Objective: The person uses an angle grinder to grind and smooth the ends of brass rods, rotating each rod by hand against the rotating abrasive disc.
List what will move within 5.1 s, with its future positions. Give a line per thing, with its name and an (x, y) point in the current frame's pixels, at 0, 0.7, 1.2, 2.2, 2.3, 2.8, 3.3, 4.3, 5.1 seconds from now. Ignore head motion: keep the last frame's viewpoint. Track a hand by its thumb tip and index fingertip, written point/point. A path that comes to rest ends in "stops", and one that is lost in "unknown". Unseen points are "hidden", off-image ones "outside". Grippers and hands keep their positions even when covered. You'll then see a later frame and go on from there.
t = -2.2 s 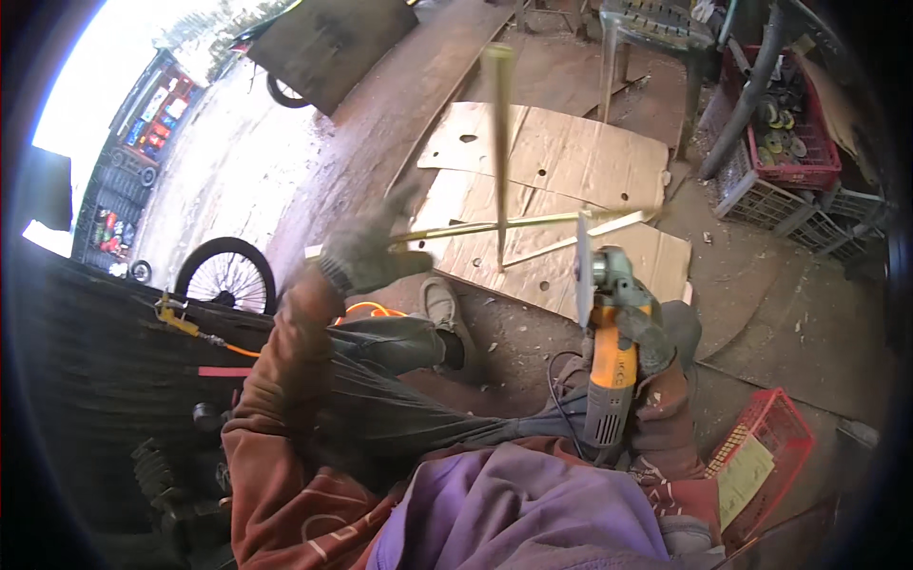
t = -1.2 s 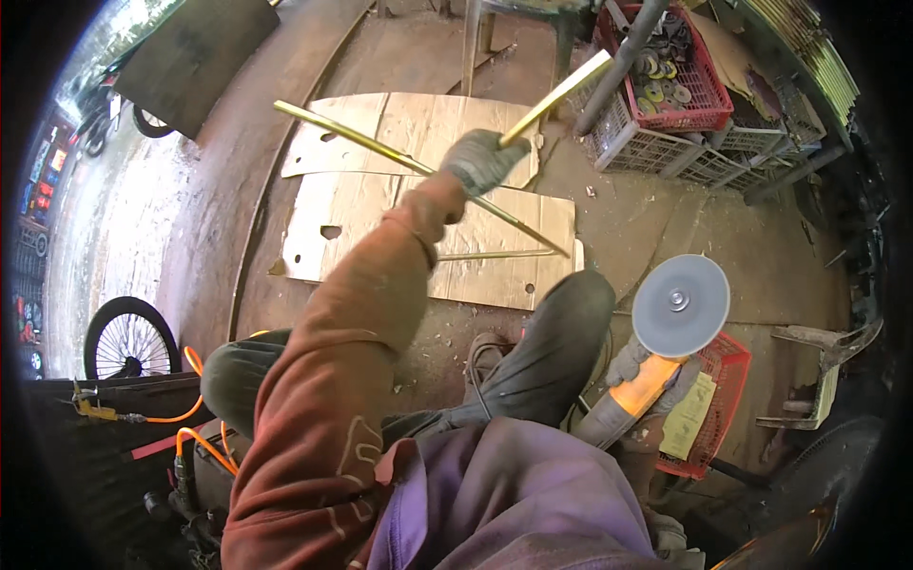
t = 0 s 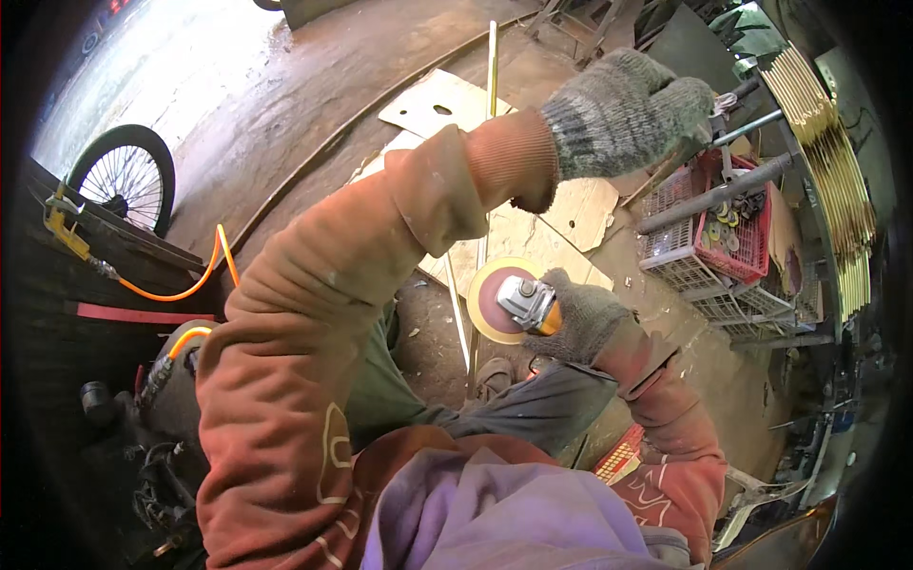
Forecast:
orange angle grinder: (542, 313) (525, 256) (516, 269) (489, 214) (485, 230) (483, 235) (500, 219) (514, 274) (664, 348)
crossed brass rod frame: (484, 239) (478, 285) (469, 208) (487, 109) (490, 105) (483, 104) (492, 113) (494, 167) (550, 175)
left hand: (707, 119)/(694, 124) (706, 130)/(693, 134) (689, 117)/(685, 139) outside outside outside outside (633, 16)/(626, 53) (723, 137)/(688, 145)
right hand: (530, 341)/(553, 289) (509, 287)/(535, 238) (503, 295)/(533, 240) (471, 243)/(486, 209) (469, 255)/(482, 219) (460, 252)/(471, 225) (484, 251)/(500, 213) (501, 302)/(524, 255) (642, 360)/(665, 323)

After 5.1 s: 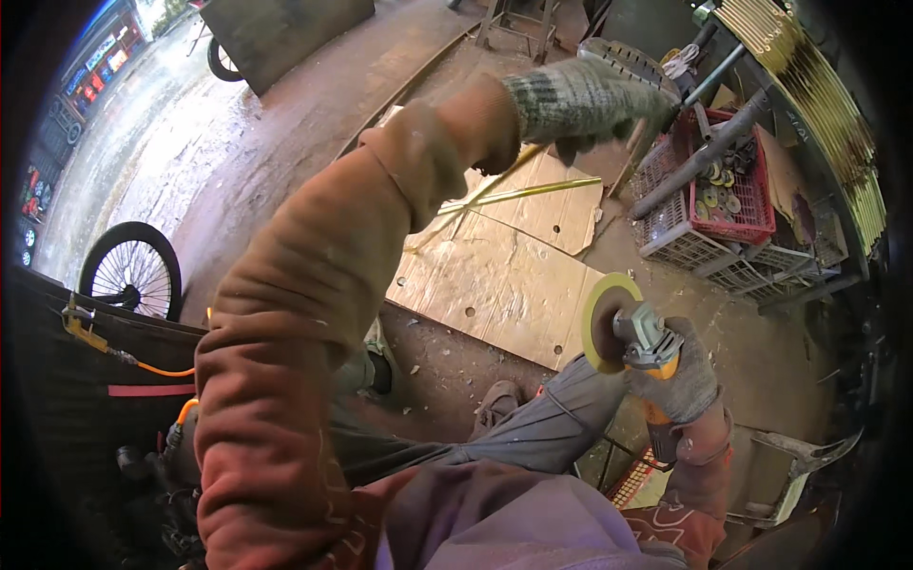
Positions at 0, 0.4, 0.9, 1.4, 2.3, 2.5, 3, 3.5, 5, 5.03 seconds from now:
orange angle grinder: (652, 356) (616, 348) (524, 292) (499, 280) (493, 283) (480, 260) (487, 272) (492, 267) (462, 286) (462, 286)
crossed brass rod frame: (469, 204) (445, 220) (320, 194) (383, 249) (292, 187) (353, 316) (365, 312) (371, 266) (381, 169) (384, 168)
left hand: (658, 97)/(623, 120) (570, 50)/(564, 93) (565, 70)/(579, 96) (538, 136)/(572, 114) (471, 177)/(485, 161) (428, 178)/(487, 137) (429, 170)/(482, 153) (441, 175)/(484, 149) (628, 159)/(646, 151) (629, 161)/(647, 152)
right hand: (625, 375)/(651, 326) (591, 379)/(613, 313) (520, 326)/(532, 264) (498, 317)/(510, 249) (492, 313)/(485, 248) (474, 311)/(466, 268) (471, 305)/(459, 266) (475, 272)/(473, 238) (460, 314)/(478, 265) (458, 311)/(477, 263)

